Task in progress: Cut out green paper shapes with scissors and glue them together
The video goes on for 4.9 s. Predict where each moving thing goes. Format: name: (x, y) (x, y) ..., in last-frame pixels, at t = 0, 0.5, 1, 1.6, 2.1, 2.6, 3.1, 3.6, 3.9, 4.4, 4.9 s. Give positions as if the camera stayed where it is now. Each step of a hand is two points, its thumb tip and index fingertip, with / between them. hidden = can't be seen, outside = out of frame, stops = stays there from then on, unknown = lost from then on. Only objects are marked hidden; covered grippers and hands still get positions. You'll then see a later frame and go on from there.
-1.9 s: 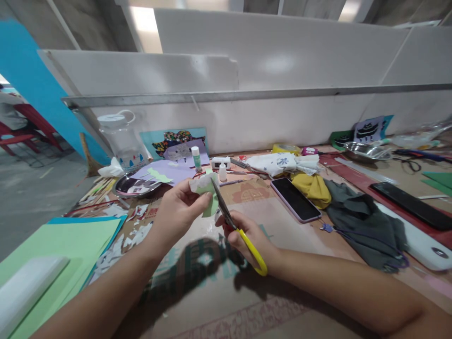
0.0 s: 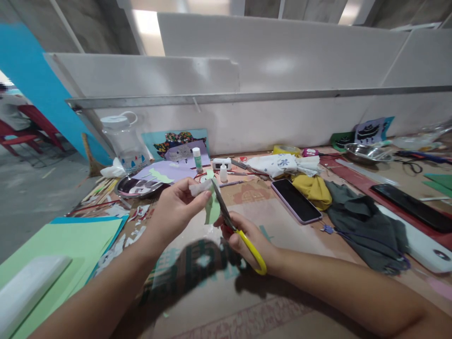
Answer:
small curved green paper piece: (212, 204) (214, 206) (216, 207) (224, 206) (223, 207) (221, 210) (224, 209) (222, 212) (221, 215) stops
left hand: (211, 194)/(196, 199) (213, 194)/(200, 202) (215, 194)/(205, 202) (217, 195)/(212, 201) (218, 196)/(210, 203) (215, 195)/(206, 197) (214, 194)/(204, 202) (214, 195)/(206, 197) (211, 197)/(202, 197) (214, 198)/(206, 200) (214, 196)/(206, 200)

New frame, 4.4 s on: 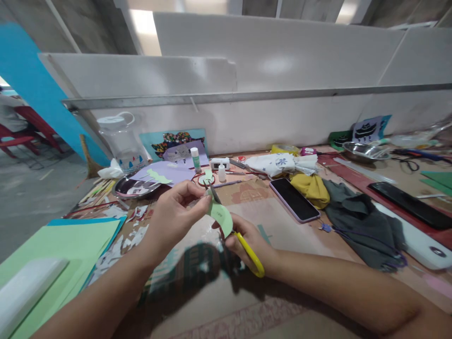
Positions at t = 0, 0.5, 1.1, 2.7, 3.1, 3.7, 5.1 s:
yellow and red handled scissors: (234, 232) (235, 231) (233, 232) (234, 217) (231, 181) (223, 202) (224, 205)
small curved green paper piece: (222, 216) (222, 215) (219, 216) (182, 197) (181, 190) (187, 184) (206, 207)
left hand: (211, 198)/(203, 200) (211, 196)/(203, 200) (211, 198)/(200, 200) (184, 174)/(187, 174) (181, 166)/(184, 173) (188, 165)/(184, 172) (206, 187)/(199, 193)
right hand: (226, 240)/(217, 233) (222, 239)/(220, 233) (217, 244)/(216, 231) (218, 233)/(217, 220) (222, 194)/(218, 184) (219, 210)/(212, 210) (210, 212)/(210, 212)

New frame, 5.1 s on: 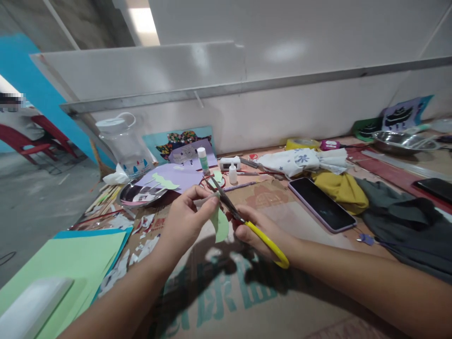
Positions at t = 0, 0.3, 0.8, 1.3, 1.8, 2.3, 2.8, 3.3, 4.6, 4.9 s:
yellow and red handled scissors: (242, 220) (242, 221) (243, 221) (242, 220) (250, 199) (250, 203) (256, 194) (262, 197) (244, 232) (244, 232)
small curved green paper piece: (221, 223) (222, 223) (222, 224) (221, 223) (215, 219) (227, 216) (221, 209) (223, 204) (193, 198) (192, 197)
left hand: (219, 197)/(211, 205) (219, 196)/(211, 206) (219, 196)/(210, 205) (218, 196)/(209, 204) (227, 203)/(227, 195) (238, 227)/(231, 178) (222, 212)/(223, 186) (240, 212)/(239, 203) (209, 198)/(202, 205) (208, 198)/(201, 207)
right hand: (228, 233)/(225, 227) (229, 234)/(226, 227) (227, 233)/(227, 226) (224, 236)/(227, 225) (232, 208)/(234, 198) (232, 219)/(232, 199) (236, 205)/(239, 190) (240, 209)/(242, 191) (232, 248)/(226, 230) (228, 245)/(227, 231)

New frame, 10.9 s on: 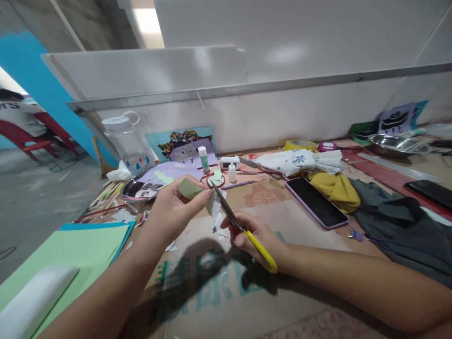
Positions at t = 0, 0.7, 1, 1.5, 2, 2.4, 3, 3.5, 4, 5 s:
yellow and red handled scissors: (242, 229) (241, 228) (241, 229) (242, 222) (242, 220) (248, 206) (253, 202) (249, 207) (241, 226) (240, 227)
small curved green paper piece: (194, 190) (193, 190) (193, 190) (194, 186) (191, 190) (208, 198) (221, 203) (212, 200) (199, 192) (198, 194)
left hand: (212, 192)/(205, 195) (211, 191)/(206, 192) (211, 191)/(205, 193) (213, 188)/(209, 183) (210, 190)/(206, 188) (222, 203)/(222, 199) (241, 210)/(234, 209) (231, 206)/(226, 212) (220, 195)/(210, 199) (217, 199)/(208, 204)
right hand: (226, 241)/(224, 230) (228, 242)/(224, 230) (226, 242)/(224, 230) (233, 233)/(224, 223) (232, 229)/(224, 220) (235, 215)/(231, 202) (235, 211)/(239, 194) (236, 213)/(234, 203) (235, 240)/(224, 226) (226, 244)/(223, 228)

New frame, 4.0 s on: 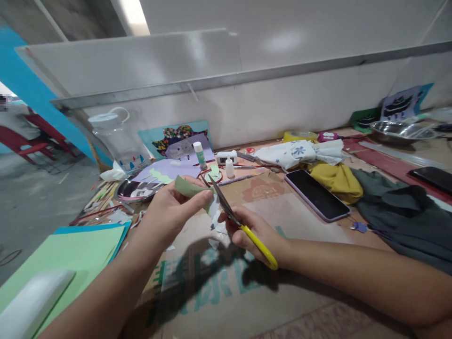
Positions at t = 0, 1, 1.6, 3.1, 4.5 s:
yellow and red handled scissors: (238, 223) (237, 224) (236, 224) (237, 224) (244, 203)
left hand: (214, 192)/(203, 196) (211, 196)/(202, 202) (210, 192)/(200, 196) (211, 193)/(200, 195) (213, 189)/(210, 188)
right hand: (231, 239)/(221, 224) (222, 243)/(220, 226) (225, 242)/(219, 224) (224, 242)/(219, 225) (232, 209)/(228, 198)

